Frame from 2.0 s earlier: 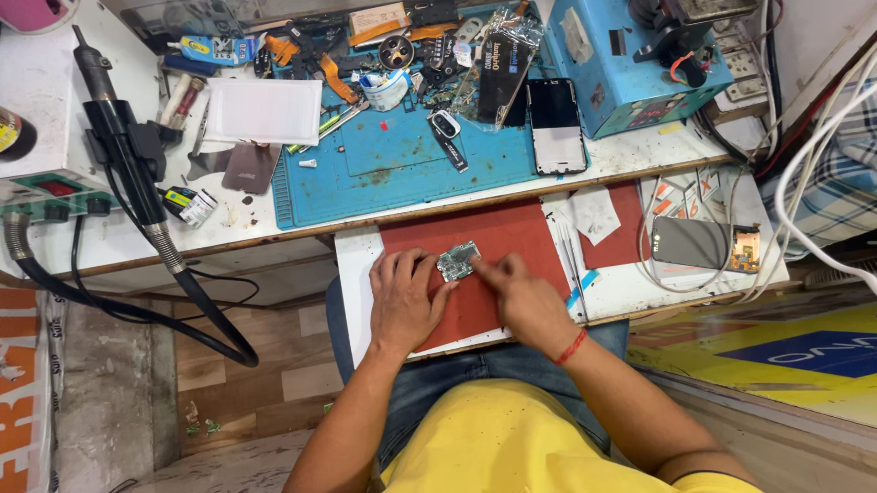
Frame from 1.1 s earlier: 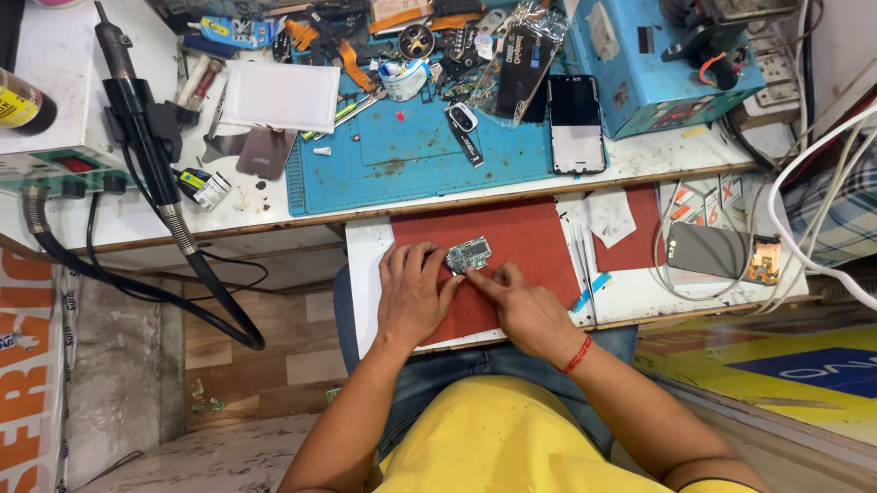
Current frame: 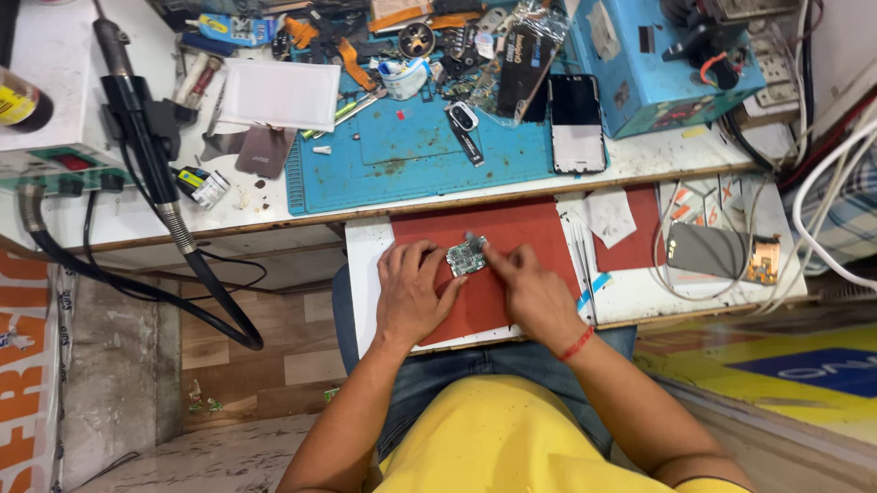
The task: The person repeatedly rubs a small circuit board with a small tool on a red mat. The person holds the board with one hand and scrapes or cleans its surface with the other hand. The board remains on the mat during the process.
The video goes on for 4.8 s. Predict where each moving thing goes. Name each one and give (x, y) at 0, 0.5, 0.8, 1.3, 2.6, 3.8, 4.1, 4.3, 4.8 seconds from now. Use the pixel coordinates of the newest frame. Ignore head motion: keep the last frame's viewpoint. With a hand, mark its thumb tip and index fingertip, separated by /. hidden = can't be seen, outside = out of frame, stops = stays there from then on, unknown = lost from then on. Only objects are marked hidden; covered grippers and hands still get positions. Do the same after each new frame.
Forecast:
small cleaning brush: (478, 245) (484, 242) (468, 270) (466, 265) (477, 255) (486, 245) (479, 239) (468, 238) (474, 250)
right hand: (515, 281)/(486, 249) (516, 280)/(491, 248) (507, 297)/(472, 266) (505, 290)/(470, 258) (509, 287)/(478, 253) (512, 280)/(487, 247) (510, 285)/(485, 245) (507, 286)/(478, 246) (505, 285)/(486, 253)

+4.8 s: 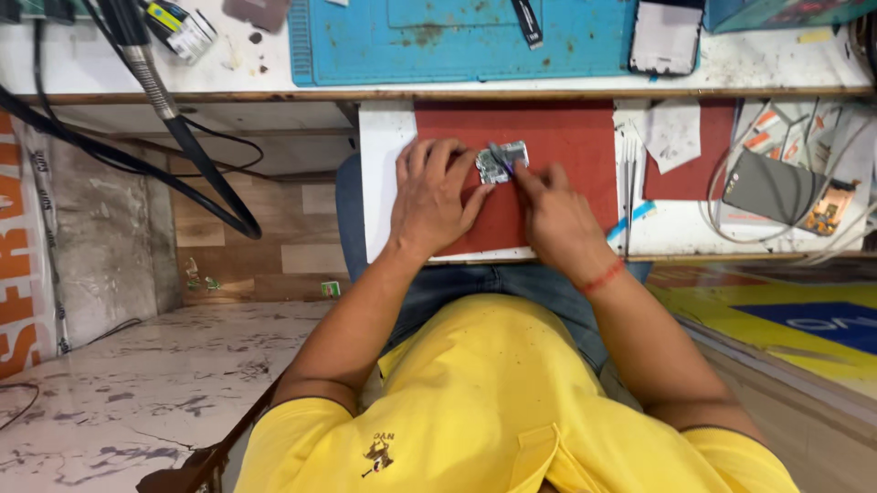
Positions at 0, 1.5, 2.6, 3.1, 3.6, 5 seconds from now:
small cleaning brush: (506, 164) (523, 165) (512, 172) (501, 186) (507, 171) (503, 182)
right hand: (535, 208)/(519, 169) (555, 217)/(529, 173) (549, 210)/(514, 171) (541, 219)/(509, 184) (545, 216)/(512, 175) (536, 216)/(505, 176)

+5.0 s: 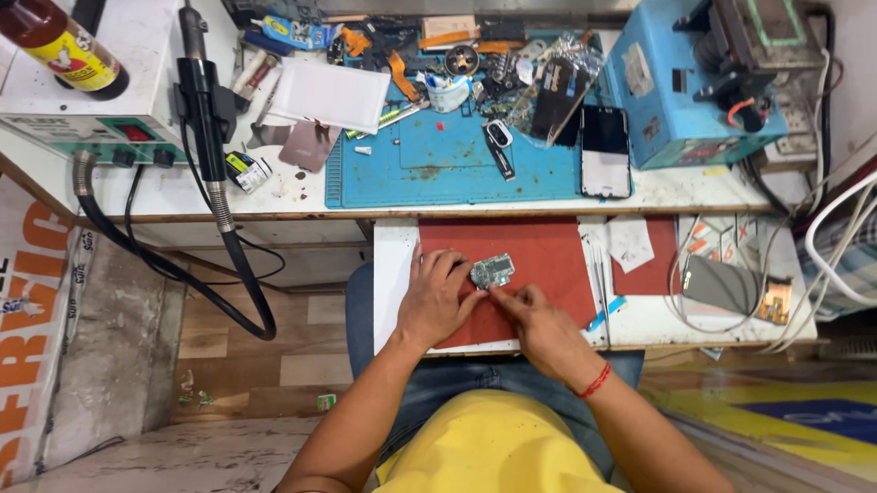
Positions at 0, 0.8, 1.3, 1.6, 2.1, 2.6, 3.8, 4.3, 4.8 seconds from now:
small cleaning brush: (489, 286) (502, 270) (506, 262) (506, 266) (506, 263) (504, 268) (506, 259) (500, 263) (493, 275)
right hand: (520, 315)/(491, 281) (530, 309)/(508, 273) (533, 300)/(512, 268) (534, 305)/(510, 270) (533, 301)/(514, 267) (532, 305)/(508, 271) (532, 300)/(513, 266) (530, 303)/(507, 268) (531, 310)/(499, 277)

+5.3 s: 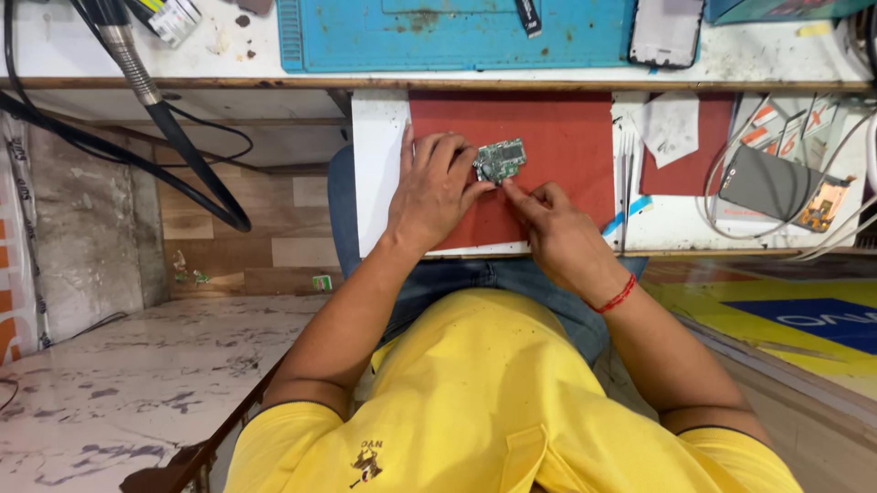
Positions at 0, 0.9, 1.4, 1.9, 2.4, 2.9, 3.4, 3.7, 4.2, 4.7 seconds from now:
small cleaning brush: (500, 179) (500, 175) (496, 175) (491, 173) (492, 171) (506, 172) (496, 174) (508, 161) (500, 159) (494, 173)
right hand: (528, 216)/(507, 177) (535, 211)/(509, 173) (528, 209)/(503, 172) (524, 207)/(495, 174) (528, 208)/(498, 174) (535, 203)/(510, 161) (537, 208)/(504, 165) (539, 205)/(511, 158) (525, 195)/(501, 153) (520, 201)/(494, 165)

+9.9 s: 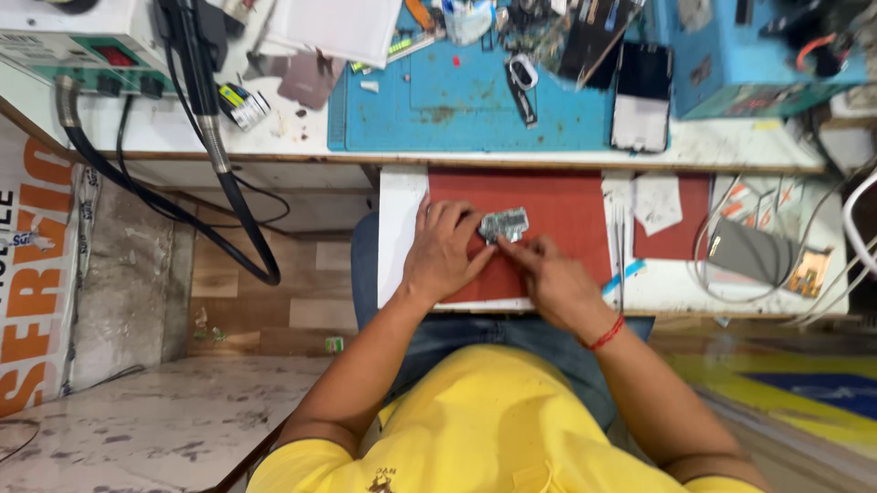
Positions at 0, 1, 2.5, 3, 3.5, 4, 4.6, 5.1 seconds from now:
small cleaning brush: (496, 237) (496, 236) (518, 220) (512, 218) (513, 222) (515, 225) (507, 226) (510, 234)

